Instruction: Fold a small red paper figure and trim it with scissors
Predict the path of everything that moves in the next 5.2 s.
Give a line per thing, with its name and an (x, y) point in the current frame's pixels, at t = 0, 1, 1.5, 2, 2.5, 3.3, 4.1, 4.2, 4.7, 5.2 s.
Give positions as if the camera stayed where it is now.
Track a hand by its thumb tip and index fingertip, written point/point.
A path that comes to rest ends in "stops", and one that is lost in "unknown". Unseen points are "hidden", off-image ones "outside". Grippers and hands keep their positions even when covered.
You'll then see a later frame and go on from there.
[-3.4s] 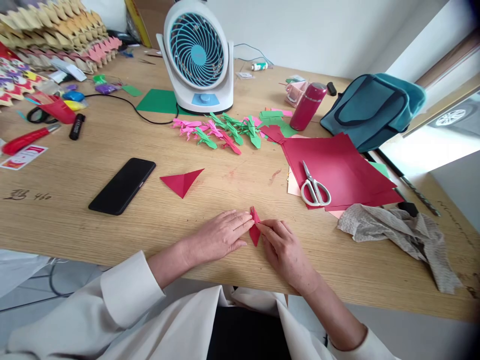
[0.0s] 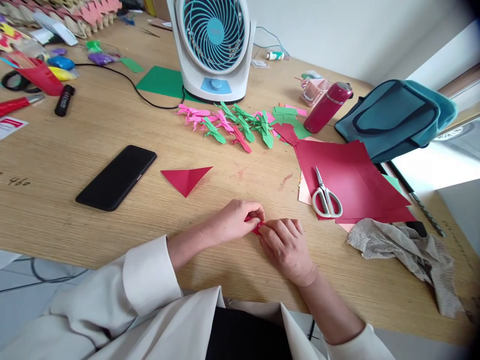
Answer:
left hand: (256, 221)/(262, 224) (256, 237)/(255, 238) (256, 238)/(258, 239) (258, 236)/(257, 239) (258, 235)/(257, 238) (254, 230)/(254, 237) (253, 230)/(254, 235) stops
right hand: (263, 234)/(259, 232) (261, 238)/(259, 241) (262, 238)/(259, 241) (262, 237)/(262, 241) (265, 237)/(265, 242) (277, 239)/(275, 240) (270, 234)/(271, 241) (269, 234)/(271, 241) (272, 235)/(274, 241) (279, 237)/(274, 239)

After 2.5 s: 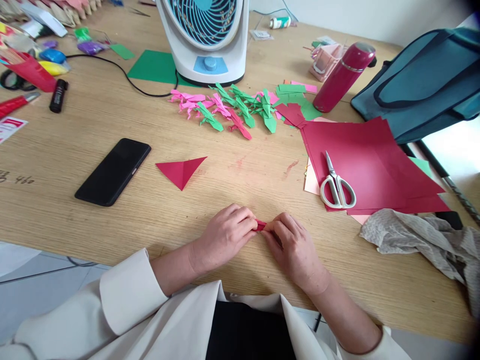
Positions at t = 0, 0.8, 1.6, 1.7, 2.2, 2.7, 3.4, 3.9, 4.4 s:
left hand: (257, 229)/(256, 232) (253, 224)/(254, 231) (252, 223)/(253, 228) (251, 223)/(252, 228) (249, 224)/(250, 228) (251, 224)/(250, 228) (250, 224)/(255, 224) (247, 222)/(254, 224) (237, 227)/(255, 223)
right hand: (265, 231)/(265, 236) (278, 233)/(276, 235) (270, 228)/(272, 235) (270, 227)/(272, 235) (273, 229)/(275, 235) (280, 231)/(274, 234) (267, 230)/(258, 233) (266, 237)/(252, 230) (265, 237)/(251, 232)

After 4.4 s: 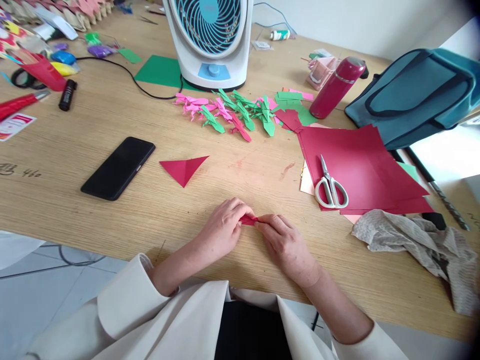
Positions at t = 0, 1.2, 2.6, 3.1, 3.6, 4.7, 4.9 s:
small red folded paper figure: (250, 220) (255, 220) (245, 220) (247, 219) (247, 220) (253, 197) (254, 197)
left hand: (236, 223)/(253, 220) (246, 239)/(254, 219) (238, 242)/(240, 210) (242, 250)/(242, 220) (235, 231)/(242, 218) (247, 210)/(255, 196) (249, 212)/(256, 197)
right hand: (262, 233)/(249, 228) (262, 236)/(252, 228) (254, 242)/(252, 221) (255, 241)/(252, 220) (256, 241)/(253, 219) (257, 212)/(249, 199) (256, 212)/(247, 203)

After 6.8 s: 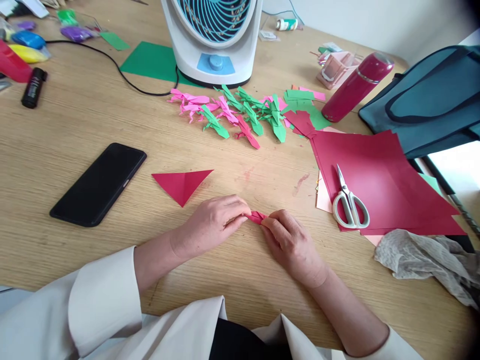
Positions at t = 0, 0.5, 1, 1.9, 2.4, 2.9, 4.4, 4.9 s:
left hand: (244, 216)/(251, 218) (251, 219)/(249, 222) (248, 216)/(244, 221) (244, 215)/(243, 220) (242, 213)/(241, 217) (236, 223)/(249, 217) (237, 232)/(258, 222) (235, 231)/(257, 224)
right hand: (266, 228)/(260, 228) (264, 225)/(259, 227) (261, 222)/(261, 229) (261, 223)/(261, 228) (265, 222)/(259, 214) (266, 224)/(259, 214) (270, 216)/(263, 214) (269, 217)/(261, 216)

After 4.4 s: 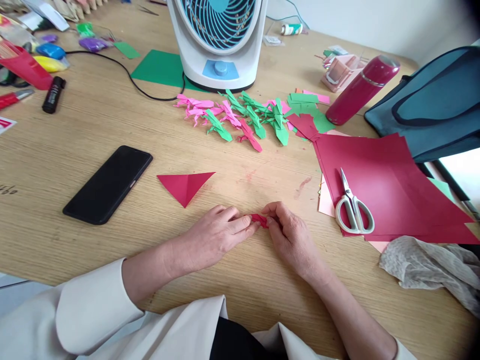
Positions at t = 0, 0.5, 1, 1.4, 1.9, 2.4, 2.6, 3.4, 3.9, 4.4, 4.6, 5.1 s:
small red folded paper figure: (259, 220) (258, 220) (258, 220) (258, 220) (262, 221) (280, 199) (277, 203) (268, 208) (270, 215) (267, 208) (269, 211) (271, 217)
left hand: (238, 234)/(259, 225) (236, 233)/(258, 227) (238, 236)/(256, 225) (237, 235)/(251, 222) (255, 222)/(258, 220) (286, 212)/(280, 210) (291, 218)/(280, 213) (280, 214)/(269, 212) (282, 219)/(271, 219) (276, 205)/(265, 206) (276, 206)/(263, 206) (268, 205)/(264, 202)
right hand: (271, 219)/(263, 217) (270, 220)/(262, 219) (269, 220)/(263, 221) (270, 220)/(263, 220) (273, 223)/(269, 223) (302, 210)/(295, 207) (287, 216)/(284, 219) (281, 218)/(279, 223) (278, 220)/(278, 227) (279, 218)/(276, 217) (276, 225)/(277, 218) (278, 227)/(274, 226)

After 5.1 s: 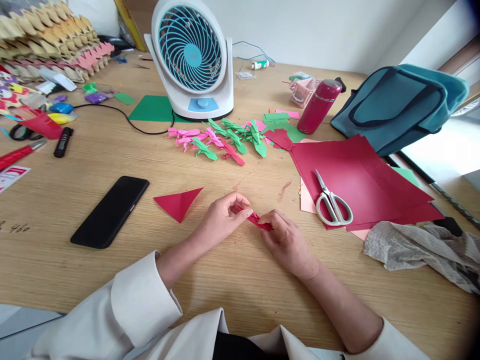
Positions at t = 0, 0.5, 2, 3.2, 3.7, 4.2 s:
small red folded paper figure: (256, 220) (261, 228) (263, 227) stops
left hand: (251, 209)/(248, 208) (254, 227)/(253, 229) (256, 224)/(256, 230) (258, 225)/(259, 229) stops
right hand: (264, 229)/(259, 228) (262, 231)/(259, 230) (271, 230)/(271, 237) (276, 232)/(260, 228) (279, 235)/(262, 229) (276, 234)/(266, 232)

